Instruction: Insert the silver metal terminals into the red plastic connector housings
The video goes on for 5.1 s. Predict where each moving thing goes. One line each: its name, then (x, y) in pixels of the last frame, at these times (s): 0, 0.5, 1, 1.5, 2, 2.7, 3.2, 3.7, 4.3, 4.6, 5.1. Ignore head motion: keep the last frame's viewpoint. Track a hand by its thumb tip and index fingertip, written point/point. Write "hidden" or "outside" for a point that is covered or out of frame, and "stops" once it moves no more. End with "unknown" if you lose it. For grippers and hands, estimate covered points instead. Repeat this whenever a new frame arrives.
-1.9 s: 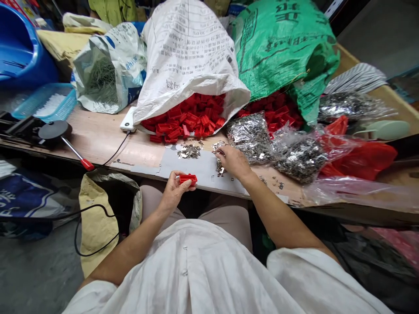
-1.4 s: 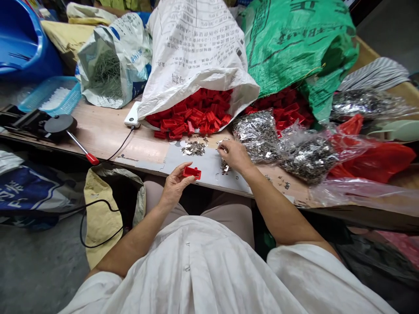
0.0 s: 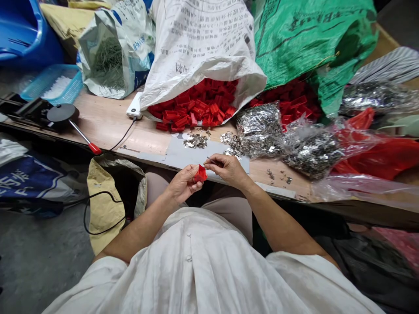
red plastic connector housing: (200, 174) (202, 175) (202, 181) (201, 189) (194, 175) (196, 180) (196, 180) (195, 180) (194, 168) stops
small thin screwdriver: hidden hidden (207, 166) (205, 170) (202, 170) (202, 173) (201, 173) (202, 176) hidden hidden hidden
left hand: (200, 167)/(199, 171) (202, 168)/(201, 171) (204, 173)/(207, 171) (209, 173)/(209, 171) (193, 164)/(201, 170) (198, 166)/(197, 174) (198, 165)/(197, 173) (196, 165)/(198, 173) (203, 169)/(195, 164) (203, 170)/(201, 163) (201, 170)/(201, 162)
right hand: (205, 166)/(206, 167) (206, 167)/(203, 168) (203, 175)/(205, 177) (201, 178)/(203, 178) (205, 173)/(206, 181) (202, 174)/(205, 185) (200, 173)/(204, 185) (202, 175)/(206, 187) (222, 149)/(222, 151) (215, 142)/(213, 141) (209, 138)/(209, 138)

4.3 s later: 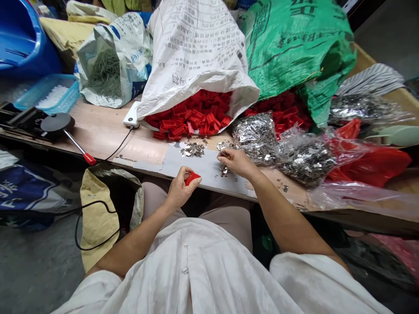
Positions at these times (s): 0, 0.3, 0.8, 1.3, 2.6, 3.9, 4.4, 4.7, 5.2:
red plastic connector housing: (192, 178) (194, 176) (193, 177) (197, 173) (202, 173) (199, 175) stops
left hand: (201, 179)/(194, 174) (201, 180)/(199, 173) (199, 180)/(199, 172) (203, 177)/(202, 169) (204, 175)/(203, 171) (201, 179)/(203, 170) (200, 178)/(203, 168) (200, 178)/(202, 168) (200, 179)/(203, 173)
right hand: (220, 158)/(220, 160) (212, 151)/(211, 150) (207, 147)/(206, 147) (210, 159)/(208, 158) (208, 170)/(205, 170) (207, 176)/(207, 179) stops

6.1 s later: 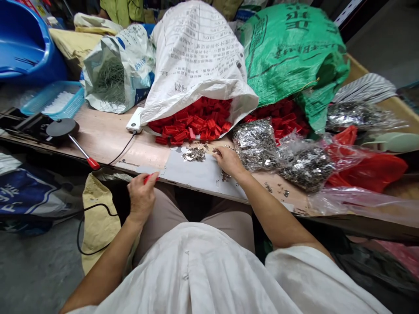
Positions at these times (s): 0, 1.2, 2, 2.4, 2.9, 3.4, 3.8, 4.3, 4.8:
red plastic connector housing: hidden (192, 178) (190, 181) (191, 182) (193, 184) (194, 184) (194, 184) (193, 183) (196, 186)
small thin screwdriver: hidden hidden hidden hidden hidden hidden hidden (218, 161) (210, 169)
left hand: (153, 183)/(159, 173) (191, 179)/(190, 174) (187, 180)/(191, 172) (188, 182)/(191, 171) (190, 184)/(193, 173) (190, 182)/(197, 175) (195, 187)/(195, 175) (198, 190)/(193, 178) (198, 190)/(198, 179)
right hand: (215, 155)/(213, 152) (207, 164)/(206, 163) (212, 155)/(211, 155) (230, 165)/(228, 164) (230, 165)/(225, 165) (225, 166)/(224, 167) (223, 167)/(218, 167) (211, 169)/(210, 167) (202, 177)/(202, 178)

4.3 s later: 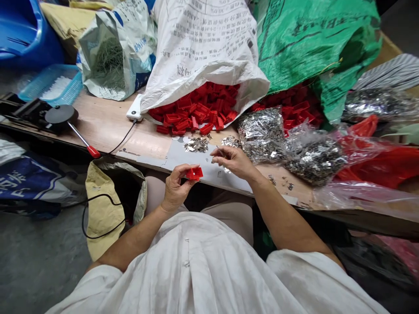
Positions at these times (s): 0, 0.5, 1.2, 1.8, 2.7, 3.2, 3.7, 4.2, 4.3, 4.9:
red plastic connector housing: (194, 174) (197, 176) (197, 175) (197, 175) (200, 183) (196, 200) (193, 183) (193, 186) stops
small thin screwdriver: (221, 151) (212, 160) (214, 163) (212, 164) (208, 168) (205, 174) (202, 179) (200, 180) (200, 181) (202, 183)
left hand: (198, 180)/(194, 168) (198, 180)/(199, 169) (199, 179)/(199, 167) (199, 179)/(198, 167) (199, 183)/(200, 175) (206, 180)/(204, 185) (190, 170)/(198, 176) (192, 171)/(195, 180) stops
right hand: (213, 159)/(212, 158) (203, 167)/(203, 168) (202, 168)/(203, 168) (203, 167)/(202, 169) (204, 177)/(199, 174) (197, 188)/(196, 189) (205, 180)/(204, 186) (202, 182)/(202, 189) (202, 183)/(203, 190) (205, 186)/(206, 189)

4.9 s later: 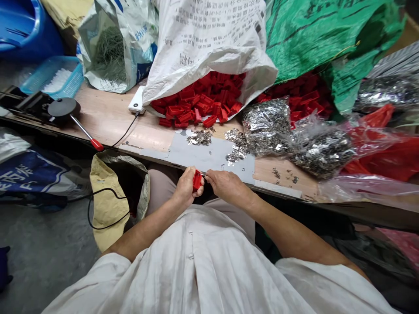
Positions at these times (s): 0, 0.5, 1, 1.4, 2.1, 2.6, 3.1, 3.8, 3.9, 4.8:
red plastic connector housing: (197, 181) (198, 182) (198, 164) (202, 162) (205, 161) (207, 160) (207, 166) (206, 167) (206, 167) hidden
small thin screwdriver: (205, 175) (204, 174) hidden hidden (215, 151) (216, 153) hidden hidden hidden hidden
left hand: (196, 164)/(198, 174) (199, 166)/(201, 175) (204, 168)/(201, 163) (204, 165)/(205, 160) (206, 163)/(205, 160) (207, 164)/(208, 160) (205, 169)/(210, 165) (205, 168)/(209, 163) (205, 168)/(208, 161) (202, 168)/(210, 166)
right hand: (207, 178)/(209, 181) (208, 177)/(208, 182) (212, 152)/(209, 152) (213, 151)/(212, 151) (210, 155)/(210, 158) (211, 158)/(211, 161) (214, 163)/(212, 169) (213, 164)/(212, 169) stops

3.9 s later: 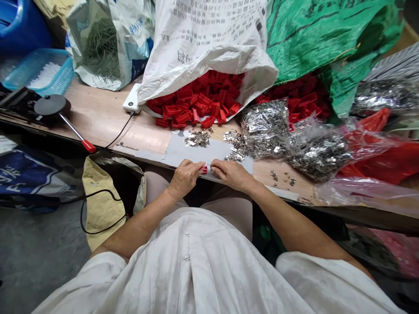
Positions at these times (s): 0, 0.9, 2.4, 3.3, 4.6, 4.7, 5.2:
red plastic connector housing: hidden hidden (198, 156) (192, 173) (204, 180) stops
left hand: (203, 171)/(206, 165) (200, 172)/(208, 169) (192, 173)/(187, 154) (196, 178)/(188, 169) (204, 174)/(203, 175) (203, 174)/(202, 177) (205, 174)/(202, 179)
right hand: (212, 169)/(210, 171) (214, 170)/(211, 172) (204, 160)/(201, 159) (237, 152)/(234, 153) (211, 170)/(212, 172) (210, 171)/(211, 172) (211, 173)/(212, 175)

